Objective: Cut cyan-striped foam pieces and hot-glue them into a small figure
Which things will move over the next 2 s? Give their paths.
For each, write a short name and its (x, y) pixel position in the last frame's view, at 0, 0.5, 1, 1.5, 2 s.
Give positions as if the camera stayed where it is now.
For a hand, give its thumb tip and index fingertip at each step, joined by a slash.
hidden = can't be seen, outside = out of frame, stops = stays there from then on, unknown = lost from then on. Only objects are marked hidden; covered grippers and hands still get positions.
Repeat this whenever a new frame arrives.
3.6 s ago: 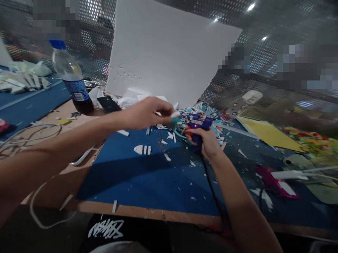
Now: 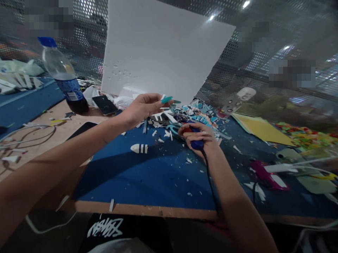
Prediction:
blue hot glue gun: (196, 137) (202, 132) (181, 123) (188, 121) (189, 121)
cyan and white foam piece: (166, 100) (166, 97) (170, 103) (134, 87) (154, 120)
left hand: (169, 101)/(167, 105) (168, 99)/(168, 102) (171, 105)/(169, 108) (135, 89)/(136, 90) (154, 121)/(151, 125)
right hand: (187, 124)/(188, 124) (203, 117)/(199, 119) (188, 112)/(180, 119) (195, 112)/(190, 118) (196, 111)/(190, 118)

